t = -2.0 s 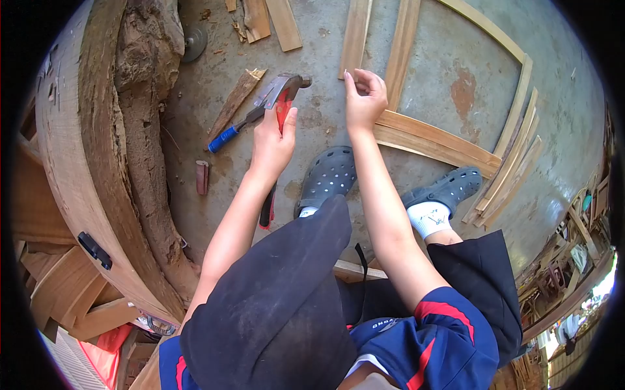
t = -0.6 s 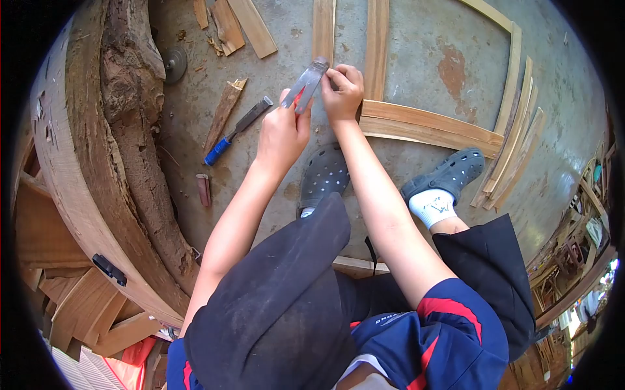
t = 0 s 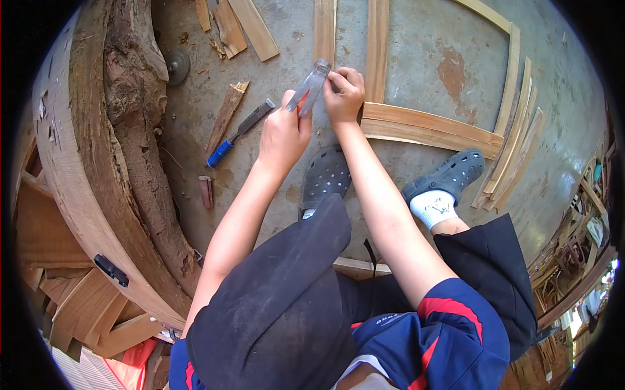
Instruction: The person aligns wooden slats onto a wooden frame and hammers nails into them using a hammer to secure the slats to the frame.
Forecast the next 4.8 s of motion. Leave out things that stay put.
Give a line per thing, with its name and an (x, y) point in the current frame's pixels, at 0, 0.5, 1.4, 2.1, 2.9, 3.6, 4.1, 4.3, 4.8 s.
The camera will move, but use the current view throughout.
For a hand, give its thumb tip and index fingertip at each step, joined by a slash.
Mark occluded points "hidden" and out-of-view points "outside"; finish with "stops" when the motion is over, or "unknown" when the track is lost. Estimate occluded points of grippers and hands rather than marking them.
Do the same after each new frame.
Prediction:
claw hammer with red and black handle: (299, 105) (301, 107) (253, 121) (265, 121) (283, 107) stops
thin wooden slat: (325, 29) (325, 28) (329, 24) (322, 33) (376, 51) (455, 107) (460, 93) (472, 113) (461, 113)
left hand: (309, 106)/(300, 99) (312, 107)/(301, 102) (263, 112)/(253, 113) (276, 116)/(264, 109) (348, 96)/(346, 84) (393, 91)/(409, 88) (377, 73)/(388, 71) (399, 88)/(415, 85) (395, 91)/(413, 89)
right hand: (327, 79)/(329, 75) (324, 77)/(327, 73) (319, 67)/(339, 61) (313, 81)/(337, 71) (331, 124)/(356, 121) (418, 130)/(434, 125) (466, 115)/(472, 111) (465, 108)/(471, 101) (445, 100)/(447, 93)

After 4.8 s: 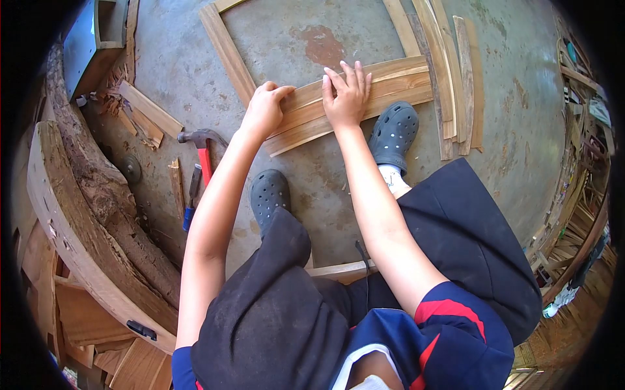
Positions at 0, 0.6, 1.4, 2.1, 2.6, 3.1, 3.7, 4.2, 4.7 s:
claw hammer with red and black handle: (205, 166) (205, 167) (205, 169) (206, 170) (206, 166) (226, 172) (237, 180) (237, 174) (238, 180)
thin wooden slat: (347, 79) (331, 85) (329, 87) (331, 85) (328, 86) (327, 86) (320, 88) (319, 88) (315, 91)
left hand: (275, 103)/(292, 90) (210, 117)/(206, 110) (215, 175)/(198, 165) (215, 174)/(198, 164) (213, 166)/(198, 159) (232, 169)/(220, 168) (244, 182)/(234, 175) (245, 175)/(235, 169) (243, 184)/(234, 178)
right hand: (324, 79)/(327, 70) (293, 73)/(296, 52) (268, 83)/(279, 86) (270, 83)/(281, 88) (270, 83)/(281, 88) (272, 81)/(276, 76) (237, 79)/(237, 65) (239, 77)/(234, 65) (243, 81)/(236, 75)

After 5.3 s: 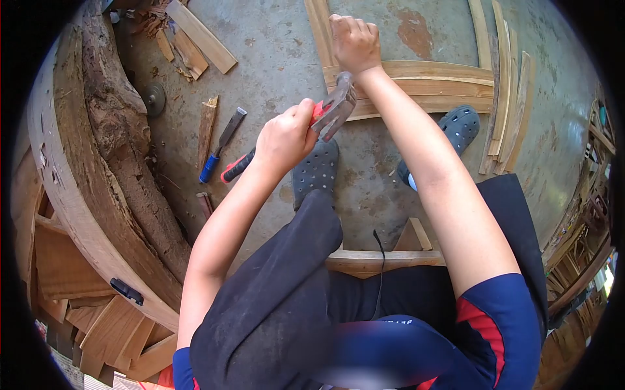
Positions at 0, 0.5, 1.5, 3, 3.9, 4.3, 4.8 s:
claw hammer with red and black handle: (311, 119) (312, 112) (304, 117) (306, 111) (307, 103) (264, 121) (263, 139)
left hand: (317, 119)/(306, 111) (321, 113)/(308, 108) (316, 112)/(304, 104) (312, 113)/(302, 105) (316, 105)/(307, 102) (277, 116)/(271, 121) (273, 133)/(266, 132)

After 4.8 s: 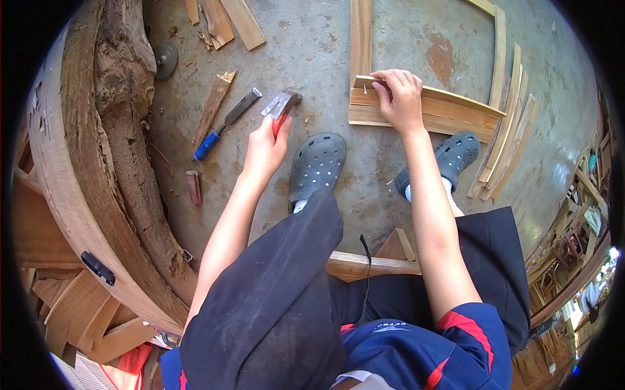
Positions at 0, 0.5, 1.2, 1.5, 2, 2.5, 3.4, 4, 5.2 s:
claw hammer with red and black handle: (276, 125) (277, 127) (279, 125) (279, 126) (279, 126) (280, 124) (302, 109) (329, 97) (321, 84)
left hand: (289, 121)/(280, 119) (289, 124)/(280, 119) (292, 120)/(283, 115) (292, 120)/(282, 116) (294, 120)/(286, 116) (292, 121)/(285, 119) (321, 116)/(304, 107) (349, 101)/(335, 90) (338, 90)/(324, 79)
right hand: (376, 84)/(376, 77) (376, 100)/(375, 93) (373, 70)/(382, 71) (370, 71)/(380, 71) (372, 72)/(409, 54) (368, 80)/(441, 78) (372, 78)/(434, 69) stops

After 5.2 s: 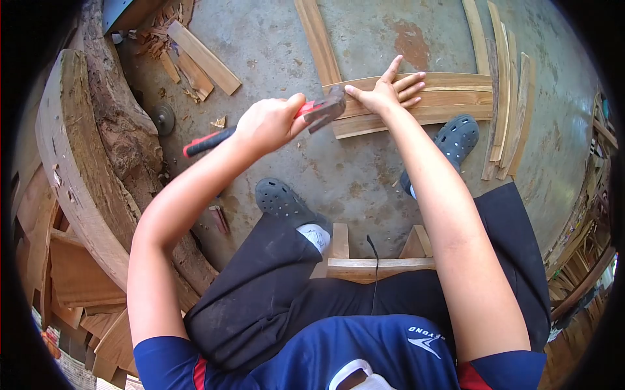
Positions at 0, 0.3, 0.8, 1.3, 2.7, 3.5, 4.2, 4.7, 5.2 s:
claw hammer with red and black handle: (291, 116) (290, 119) (247, 146) (263, 146) (262, 148) (261, 146) (293, 137) (295, 127) (297, 137)
left hand: (308, 117)/(292, 110) (304, 121)/(292, 111) (260, 141)/(247, 149) (275, 144)/(265, 148) (271, 149)/(258, 150) (270, 147)/(257, 149) (312, 138)/(295, 128) (323, 131)/(301, 121) (322, 138)/(303, 127)
right hand: (345, 90)/(403, 56) (345, 89)/(402, 54) (345, 91)/(400, 57) (353, 93)/(401, 58) (344, 57)/(352, 47) (347, 65)/(341, 49) (346, 62)/(343, 48) (344, 60)/(341, 49) (346, 62)/(346, 52)

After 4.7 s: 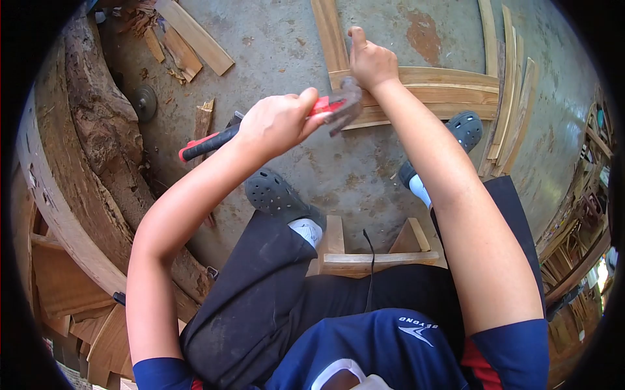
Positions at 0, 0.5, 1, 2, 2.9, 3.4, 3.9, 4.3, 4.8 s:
claw hammer with red and black handle: (298, 114) (302, 125) (295, 109) (294, 120) (284, 114) (250, 125) (251, 126) (247, 128) (274, 127)
left hand: (331, 120)/(305, 107) (331, 129)/(309, 114) (325, 117)/(304, 103) (329, 138)/(303, 116) (318, 124)/(293, 108) (264, 124)/(245, 126) (267, 124)/(248, 127) (265, 124)/(248, 128) (295, 133)/(277, 121)
right hand: (352, 44)/(350, 32) (354, 47)/(354, 35) (355, 47)/(353, 36) (355, 47)/(353, 36) (354, 45)/(352, 36) (354, 49)/(361, 48) (350, 102)/(349, 76) (356, 106)/(347, 72) (359, 108)/(347, 75)

